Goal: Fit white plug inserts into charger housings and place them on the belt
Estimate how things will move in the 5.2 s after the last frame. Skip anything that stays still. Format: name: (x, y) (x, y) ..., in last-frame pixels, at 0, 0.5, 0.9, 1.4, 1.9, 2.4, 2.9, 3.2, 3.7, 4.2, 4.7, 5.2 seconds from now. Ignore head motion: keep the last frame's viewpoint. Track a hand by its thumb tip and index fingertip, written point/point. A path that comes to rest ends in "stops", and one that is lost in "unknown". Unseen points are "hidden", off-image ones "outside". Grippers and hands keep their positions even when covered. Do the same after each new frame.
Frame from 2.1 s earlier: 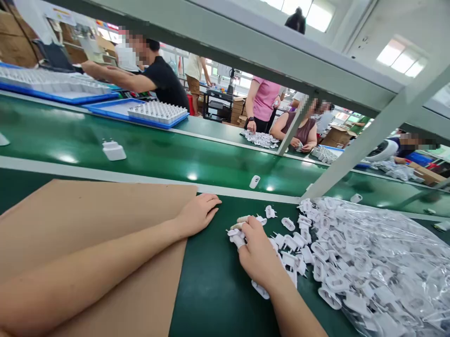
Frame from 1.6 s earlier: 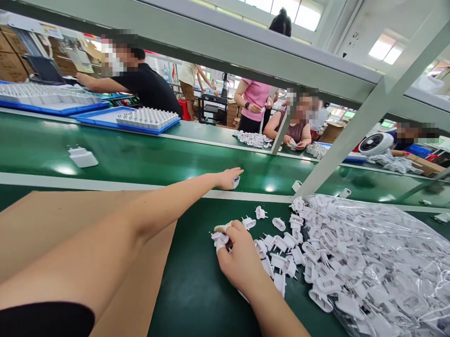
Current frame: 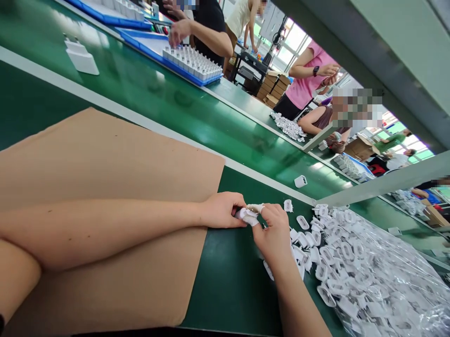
white charger housing: (241, 215) (261, 177) (261, 152) (206, 127) stops
white plug insert: (247, 214) (269, 174) (264, 149) (207, 118) stops
white charger housing: (300, 181) (300, 181) (300, 181) (272, 169) (248, 211) (246, 215) (251, 213) (257, 205) (251, 153) (240, 149) stops
white plug insert: hidden (287, 217) (308, 212) (326, 212) (291, 214) (255, 212) (262, 216) (270, 204) (256, 149) (242, 142) stops
white charger housing: hidden hidden hidden hidden (311, 187) (311, 187) (311, 187) (311, 187) (311, 187) (295, 178) (272, 206) (255, 212)
white plug insert: hidden hidden hidden hidden hidden hidden hidden hidden (282, 214) (276, 212) (279, 208) (267, 211)
left hand: (248, 225)/(239, 219) (254, 181)/(251, 175) (255, 153)/(248, 131) (277, 177)/(282, 172) (257, 225)/(257, 213) (254, 226)/(247, 218) (256, 226)/(247, 220) (258, 212)/(255, 203) (253, 158)/(247, 143) (285, 182)/(284, 174) (258, 210)/(259, 201) (253, 225)/(255, 210)
right hand: (256, 218)/(248, 214) (276, 216)/(275, 207) (284, 209)/(288, 198) (296, 206)/(294, 203) (279, 213)/(277, 200) (267, 220)/(256, 210) (264, 221)/(256, 209) (277, 210)/(280, 194) (287, 224)/(279, 211) (282, 225)/(278, 208) (277, 206)/(277, 202) (269, 213)/(271, 201)

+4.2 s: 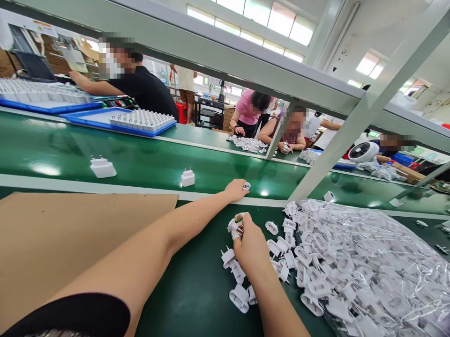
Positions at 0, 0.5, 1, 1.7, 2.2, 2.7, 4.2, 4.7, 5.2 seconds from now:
white charger housing: (246, 186) (199, 224) (183, 236) (175, 234) (171, 239) (169, 239) (202, 231) (190, 175) (28, 166)
white plug insert: (234, 227) (209, 228) (169, 230) (170, 232) (164, 236) (163, 237) (205, 224) (191, 170) (20, 159)
white plug insert: hidden hidden hidden hidden hidden hidden (228, 258) (226, 240) (208, 259)
left hand: (250, 193)/(248, 186) (214, 232)/(216, 222) (208, 250)/(211, 233) (203, 250)/(211, 228) (204, 252)/(206, 240) (204, 251)/(203, 240) (214, 231)/(212, 224) (197, 180)/(191, 173) (242, 188)/(241, 175)
right hand: (243, 238)/(235, 221) (225, 220)/(229, 216) (212, 231)/(220, 218) (210, 232)/(214, 224) (213, 239)/(207, 227) (211, 238)/(199, 230) (231, 262)/(229, 239) (237, 248)/(230, 240) (211, 268)/(201, 257)

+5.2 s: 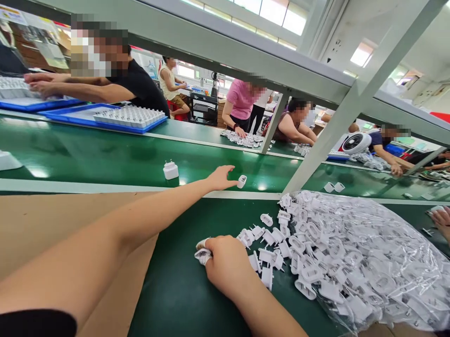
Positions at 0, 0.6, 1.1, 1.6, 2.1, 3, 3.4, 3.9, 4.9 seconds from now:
white charger housing: (241, 181) (192, 206) (165, 235) (165, 234) (157, 237) (146, 242) (145, 243) (158, 242) (176, 174)
white plug insert: (203, 253) (214, 213) (183, 222) (169, 233) (158, 234) (150, 239) (147, 240) (160, 238) (176, 169)
left hand: (237, 182)/(235, 169) (211, 214)/(204, 200) (193, 248)/(196, 231) (196, 247)/(199, 233) (196, 246)/(192, 241) (197, 245)/(187, 243) (199, 247)/(188, 242) (196, 245)/(202, 230) (189, 173)/(177, 162)
right hand: (206, 261)/(196, 251) (223, 208)/(223, 202) (202, 223)/(211, 209) (195, 227)/(206, 221) (198, 236)/(193, 224) (201, 231)/(194, 229) (204, 233)/(194, 229) (202, 238)/(205, 211) (220, 234)/(219, 219)

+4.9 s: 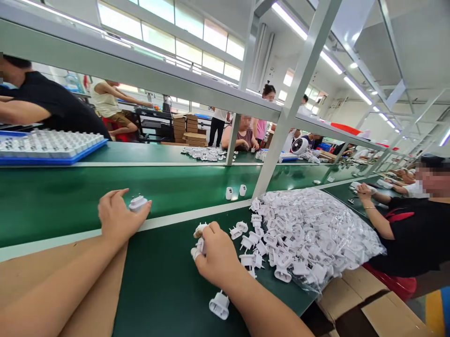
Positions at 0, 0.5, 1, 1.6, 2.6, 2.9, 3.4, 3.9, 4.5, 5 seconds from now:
white charger housing: (138, 205) outside stops
white plug insert: (138, 200) outside stops
white charger housing: (229, 193) (229, 193) (229, 193) (159, 246) (131, 276) (122, 279) (104, 290) (112, 282) (165, 202) outside
white plug insert: (200, 245) (181, 268) (187, 236) (132, 258) outside (27, 308) (4, 332) (59, 299) (164, 197) outside
white charger housing: (243, 190) (243, 190) (243, 190) (243, 190) (243, 190) (243, 190) (243, 190) (243, 190) (243, 190) (130, 223)
white plug insert: hidden hidden hidden hidden hidden hidden hidden hidden (188, 246) (164, 256)
left hand: (150, 200)/(132, 191) (158, 208)/(160, 197) (205, 201)/(215, 187) (184, 247)/(176, 240) (179, 268)/(166, 269) (178, 268)/(165, 269) (178, 269)/(162, 271) (178, 266)/(174, 258) (176, 201)/(169, 183) (153, 224)/(145, 216)
right hand: (199, 254)/(195, 239) (198, 269)/(182, 263) (192, 238)/(195, 227) (189, 235)/(194, 227) (179, 256)/(160, 254) (185, 255)/(173, 257) (186, 251)/(171, 254) (178, 249)/(182, 217) (193, 246)/(193, 237) (177, 244)/(179, 241)

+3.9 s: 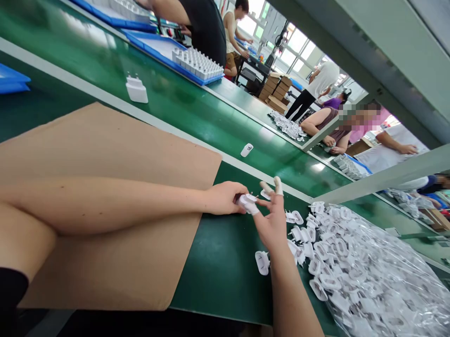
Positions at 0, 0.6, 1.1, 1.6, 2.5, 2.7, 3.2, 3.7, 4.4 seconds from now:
white charger housing: (242, 200) (263, 157) (197, 120) stops
white plug insert: (247, 198) (266, 153) (198, 111) stops
white charger housing: (247, 150) (247, 150) (243, 159) (241, 205) (228, 196) (224, 196) (228, 201) (269, 192) (203, 119)
white plug insert: hidden (279, 205) (304, 226) (253, 200) (223, 187) (215, 184) (221, 196) (273, 187) (205, 108)
left hand: (246, 211)/(244, 203) (257, 158)/(260, 140) (242, 167)/(238, 157) (243, 219)/(244, 206) (244, 219)/(237, 211) (243, 219)/(238, 211) (243, 219)/(238, 212) (250, 191)/(248, 187) (256, 191)/(261, 177)
right hand: (255, 200)/(269, 178) (260, 204)/(261, 197) (268, 201)/(262, 197) (254, 204)/(261, 197) (250, 208)/(245, 200) (252, 208)/(244, 201) (251, 212)/(245, 205) (257, 210)/(267, 195) (265, 207)/(276, 195)

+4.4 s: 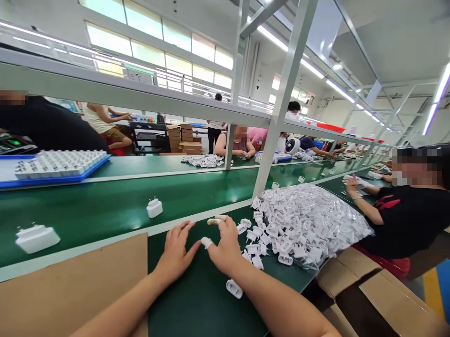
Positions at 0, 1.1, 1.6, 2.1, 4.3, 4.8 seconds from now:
clear plastic bag of white plug inserts: (309, 223) (306, 217) (301, 217) (311, 217) stops
left hand: (196, 233)/(194, 219) (195, 239)/(199, 237) (196, 240)/(198, 240) (196, 241)/(199, 241) unknown
right hand: (207, 239)/(209, 223) (332, 211)/(334, 213) (336, 211)/(337, 212) (307, 266)/(324, 252) unknown

